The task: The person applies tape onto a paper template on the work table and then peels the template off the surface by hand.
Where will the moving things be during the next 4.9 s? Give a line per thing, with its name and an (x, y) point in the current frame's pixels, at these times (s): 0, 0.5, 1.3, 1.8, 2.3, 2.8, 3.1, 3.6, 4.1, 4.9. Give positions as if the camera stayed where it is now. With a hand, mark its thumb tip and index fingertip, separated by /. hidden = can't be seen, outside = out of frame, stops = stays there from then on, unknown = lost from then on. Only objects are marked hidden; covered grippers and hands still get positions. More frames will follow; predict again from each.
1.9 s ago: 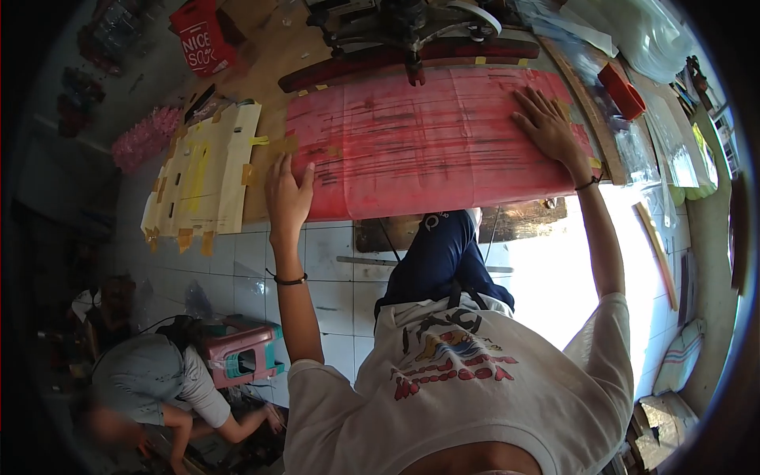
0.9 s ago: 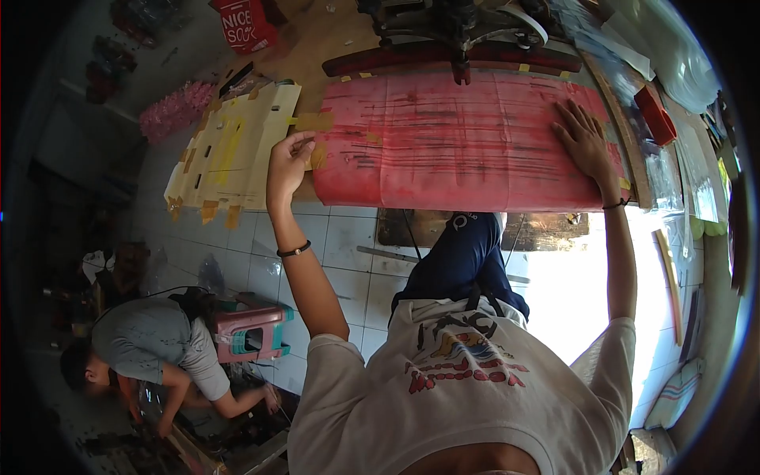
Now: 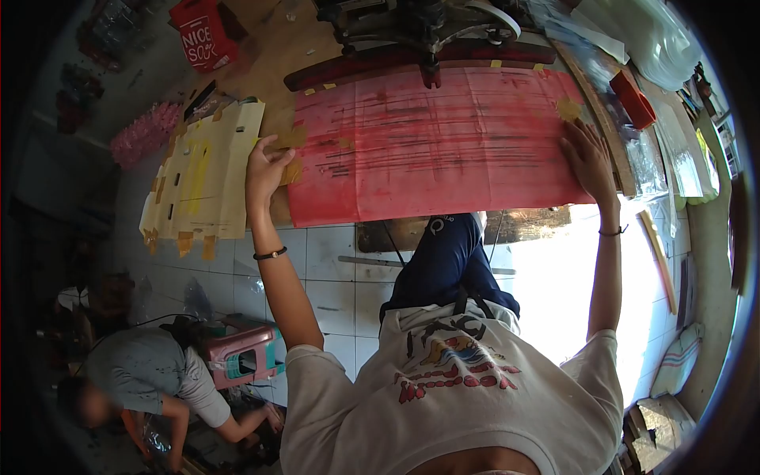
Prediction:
red paper template: (441, 144) (440, 147) (441, 131) (441, 135) (439, 135) (437, 129) (439, 133) (438, 138) stops
left hand: (294, 150)/(277, 138) (292, 141)/(285, 134) (296, 128)/(292, 122) stops
right hand: (566, 142)/(570, 122) (562, 137)/(568, 118) (557, 119)/(563, 103) (579, 134)/(590, 120) (562, 87)/(574, 91) (555, 61)/(561, 58) (563, 64)/(573, 49) (563, 66)/(572, 51) (566, 63)/(572, 56) (567, 68)/(568, 59)

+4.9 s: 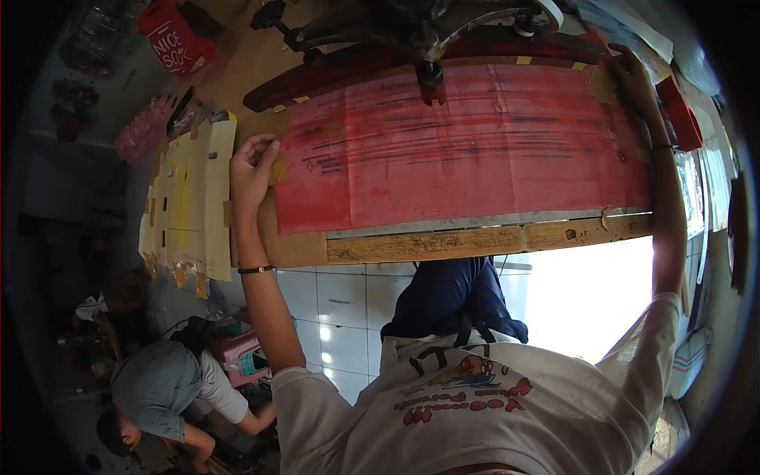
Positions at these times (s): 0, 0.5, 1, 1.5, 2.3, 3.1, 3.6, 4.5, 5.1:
left hand: (275, 145)/(273, 138) (271, 144)/(271, 139) (272, 147)/(271, 144) (269, 147)/(269, 142) (271, 146)/(269, 142) (272, 149)/(249, 135) (273, 137)/(271, 134) (278, 129)/(274, 129) (279, 132)/(275, 130)
right hand: (608, 57)/(608, 44) (606, 61)/(602, 46) (614, 62)/(611, 65) (612, 55)/(612, 64) (598, 54)/(593, 50) (590, 45)/(585, 37) (588, 44)/(583, 38) (588, 47)/(590, 37) (595, 44)/(593, 45)

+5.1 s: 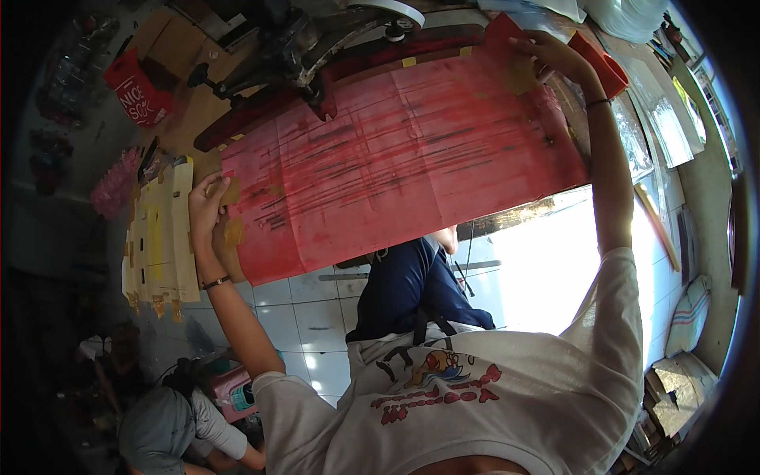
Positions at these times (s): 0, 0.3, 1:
right hand: (512, 40)/(515, 43) (520, 75)/(524, 75) (519, 59)/(530, 76)

